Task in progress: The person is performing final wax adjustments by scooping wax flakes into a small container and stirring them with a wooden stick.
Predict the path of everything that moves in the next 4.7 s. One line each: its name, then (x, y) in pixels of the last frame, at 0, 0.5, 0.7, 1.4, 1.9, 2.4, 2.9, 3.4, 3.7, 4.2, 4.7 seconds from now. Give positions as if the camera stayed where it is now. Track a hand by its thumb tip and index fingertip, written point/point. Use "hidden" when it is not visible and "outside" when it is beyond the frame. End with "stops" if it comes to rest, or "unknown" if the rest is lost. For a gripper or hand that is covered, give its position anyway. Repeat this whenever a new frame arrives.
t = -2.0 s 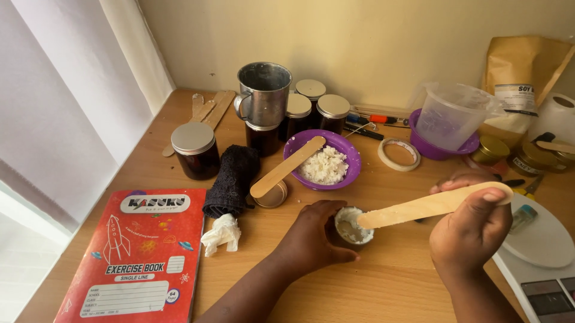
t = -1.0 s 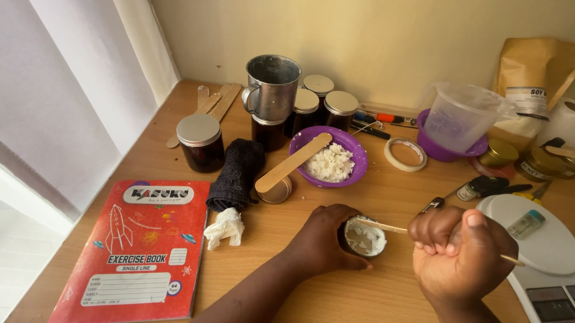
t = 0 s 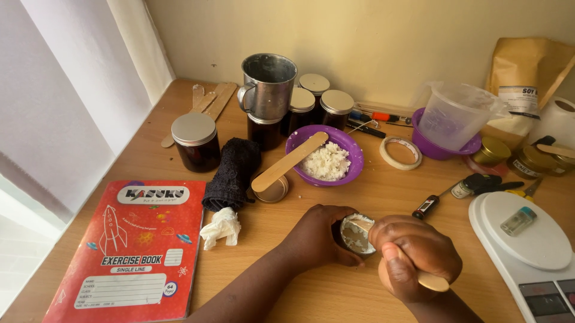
wide wooden craft stick: (395, 251) (391, 248) (392, 244) (396, 210) (422, 233) (430, 242) (415, 247) (427, 237) (423, 242) (391, 260) (400, 224)
left hand: (362, 266)/(355, 236) (362, 267)/(355, 235) (362, 267)/(356, 234) (361, 267)/(352, 236) (356, 264)/(357, 213) (360, 267)/(361, 217) (359, 268)/(357, 227) (364, 284)/(357, 207) (363, 275)/(359, 214) (357, 271)/(358, 232) (359, 273)/(357, 227)
right hand: (387, 246)/(408, 267) (379, 237)/(395, 256) (381, 232)/(399, 253) (404, 186)/(403, 217) (440, 217)/(440, 246) (443, 230)/(442, 255) (417, 239)/(414, 258) (448, 220)/(446, 252) (440, 231)/(440, 257) (383, 258)/(386, 274) (399, 212)/(404, 236)

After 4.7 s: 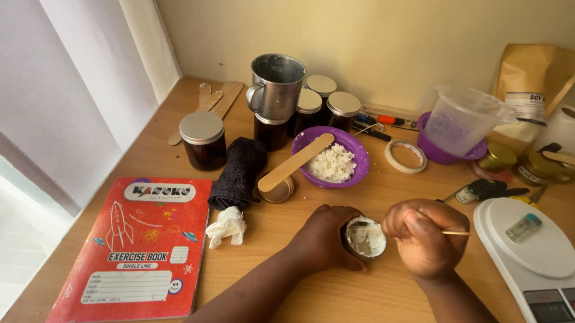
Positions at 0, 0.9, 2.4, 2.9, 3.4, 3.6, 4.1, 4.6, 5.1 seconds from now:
wide wooden craft stick: (410, 228) (434, 231) (419, 219) (412, 224) (436, 226) (432, 221) (419, 224) (425, 236) (419, 249)
left hand: (365, 275)/(364, 229) (365, 270)/(370, 225) (363, 270)/(363, 238) (366, 275)/(367, 234) (364, 273)/(367, 239) (365, 273)/(368, 239) (365, 275)/(362, 242) (364, 275)/(368, 235) (364, 275)/(370, 237)
right hand: (409, 215)/(413, 240) (470, 201)/(443, 238) (446, 182)/(427, 220) (422, 198)/(413, 229) (477, 187)/(444, 225) (467, 183)/(436, 222) (439, 198)/(423, 231) (432, 218)/(434, 252) (427, 245)/(421, 264)

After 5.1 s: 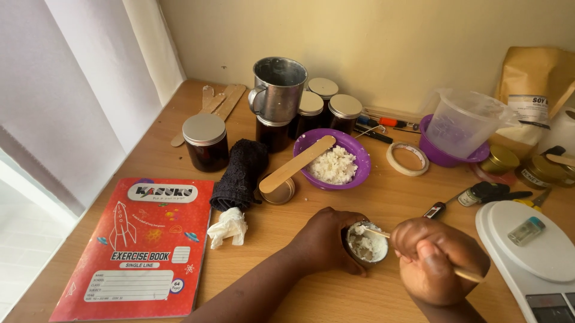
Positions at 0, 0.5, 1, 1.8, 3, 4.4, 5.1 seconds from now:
wide wooden craft stick: (416, 250) (405, 227) (432, 233) (404, 261) (415, 228) (378, 266) (389, 244)
left hand: (363, 277)/(369, 239) (360, 278)/(363, 243) (359, 269)/(355, 219) (360, 271)/(359, 240) (359, 263)/(365, 228) (360, 265)/(357, 237) (355, 267)/(357, 234)
right hand: (424, 247)/(418, 265) (401, 208)/(398, 233) (459, 205)/(444, 241) (407, 259)/(402, 271) (429, 205)/(423, 236) (358, 270)/(373, 284) (372, 230)/(384, 249)

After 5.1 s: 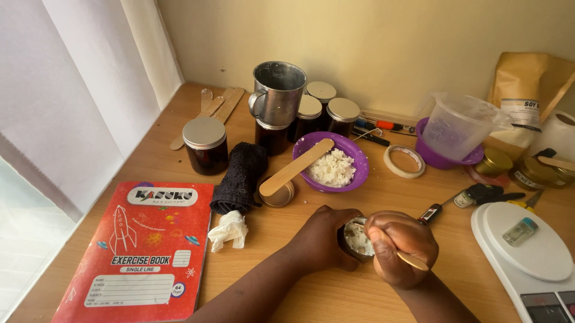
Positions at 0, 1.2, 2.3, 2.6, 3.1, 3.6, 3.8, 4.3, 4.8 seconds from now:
wide wooden craft stick: (390, 245) (420, 247) (391, 236) (400, 241) (431, 244) (404, 258) (396, 258) (398, 243) (400, 235)
left hand: (356, 268)/(357, 235) (363, 272)/(357, 206) (355, 267)/(360, 231) (362, 270)/(362, 228) (368, 278)/(359, 209) (360, 270)/(364, 231) (359, 268)/(362, 235) (361, 270)/(361, 233) (354, 259)/(360, 228)
right hand: (374, 231)/(385, 249) (430, 244)/(428, 262) (379, 222)/(387, 234) (392, 236)/(409, 252) (441, 239)/(446, 257) (400, 260)/(413, 276) (382, 254)/(395, 268) (388, 233)/(404, 246) (401, 227)/(408, 247)

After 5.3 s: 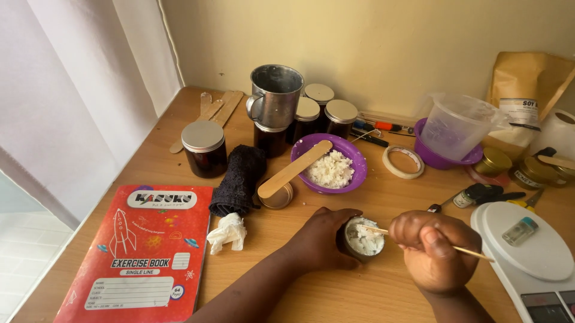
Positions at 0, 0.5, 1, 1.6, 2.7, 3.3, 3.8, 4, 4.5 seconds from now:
wide wooden craft stick: (422, 240) (383, 268) (387, 239) (405, 239) (369, 251) (421, 215) (416, 207) (407, 189) (402, 160)
small round metal tin with wax: (362, 238) (358, 242) (357, 240) (362, 241) (352, 232) (361, 234) (346, 203) (339, 171) (348, 143)
left hand: (357, 269)/(360, 214) (358, 268)/(356, 242) (354, 271)/(348, 243) (366, 284)/(352, 228) (357, 259)/(351, 238) (357, 262)/(362, 224) (359, 221)/(334, 179) (337, 187)/(335, 145) (329, 145)/(367, 121)
right hand: (428, 233)/(434, 252) (365, 276)/(377, 286) (371, 230)/(390, 246) (409, 225)/(409, 250) (350, 245)/(355, 254) (440, 185)/(436, 213) (454, 196)/(408, 197) (431, 191)/(403, 183) (389, 159)/(384, 161)

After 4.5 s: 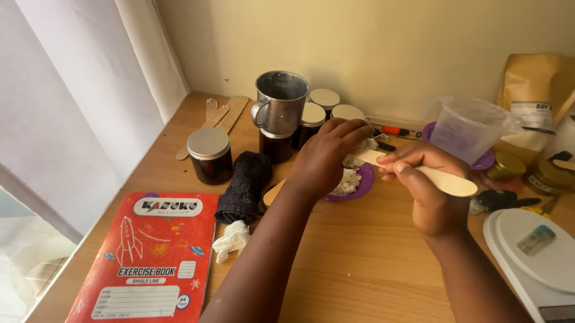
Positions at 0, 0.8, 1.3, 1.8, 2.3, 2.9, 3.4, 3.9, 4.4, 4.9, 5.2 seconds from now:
wide wooden craft stick: (409, 170) (409, 176) (409, 175) (429, 167) (415, 173) (411, 173) (392, 181) (410, 172) (406, 171) (405, 168) (407, 163)
small round metal tin with wax: (353, 151) (343, 143) (345, 146) (351, 146) (353, 149) (345, 145) (338, 137) (348, 127) (350, 224) stops
wide wooden craft stick: (289, 180) (289, 180) (289, 180) (289, 180) (289, 180) (289, 180) (289, 180) (289, 180) (289, 180) (305, 178) (306, 161)
left hand: (334, 152)/(372, 129) (325, 152)/(361, 130) (334, 150)/(365, 134) (342, 151)/(374, 137) (338, 148)/(374, 136) (341, 150)/(364, 133) (326, 143)/(358, 122) (368, 155)/(337, 120) (364, 257)/(337, 211) (282, 201)/(285, 182) (281, 182)/(284, 170)
right hand: (395, 168)/(391, 171) (403, 162)/(391, 166) (399, 162)/(390, 169) (430, 152)/(423, 153) (399, 163)/(390, 162) (400, 168)/(390, 167) (381, 180)/(376, 183) (398, 164)/(399, 154) (395, 165)/(394, 156) (399, 158)/(397, 150) (435, 138)/(397, 149)

